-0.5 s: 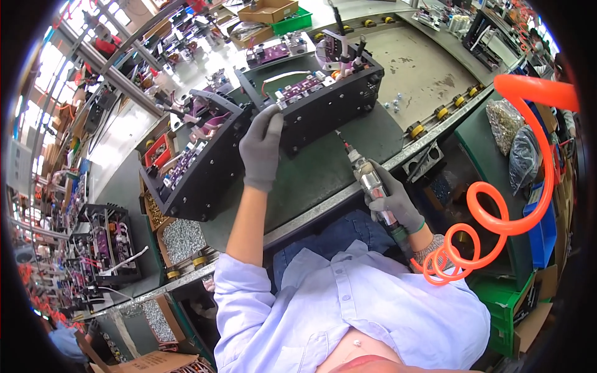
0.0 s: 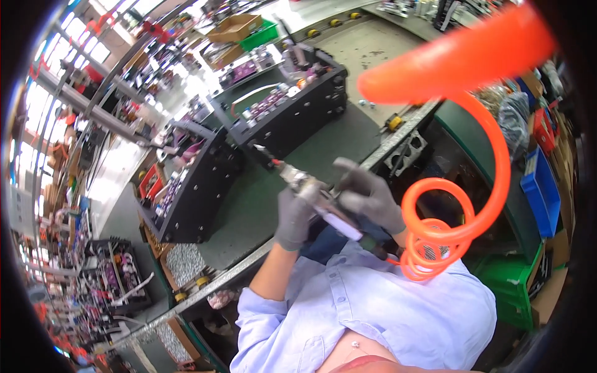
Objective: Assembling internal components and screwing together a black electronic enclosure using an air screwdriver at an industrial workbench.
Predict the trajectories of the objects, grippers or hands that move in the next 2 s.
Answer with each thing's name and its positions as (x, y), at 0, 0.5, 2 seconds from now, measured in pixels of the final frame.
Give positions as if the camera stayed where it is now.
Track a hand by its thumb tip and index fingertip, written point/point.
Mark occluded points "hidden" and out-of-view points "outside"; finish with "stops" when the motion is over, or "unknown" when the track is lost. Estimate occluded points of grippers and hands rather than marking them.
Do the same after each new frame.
silver air screwdriver with orange coiled hose: (319, 200) (248, 135) (255, 143)
left hand: (313, 181)/(319, 183) (237, 94)/(240, 103) (262, 103)/(265, 113)
right hand: (351, 201)/(341, 162) (400, 158)/(409, 141) (331, 147)/(323, 141)

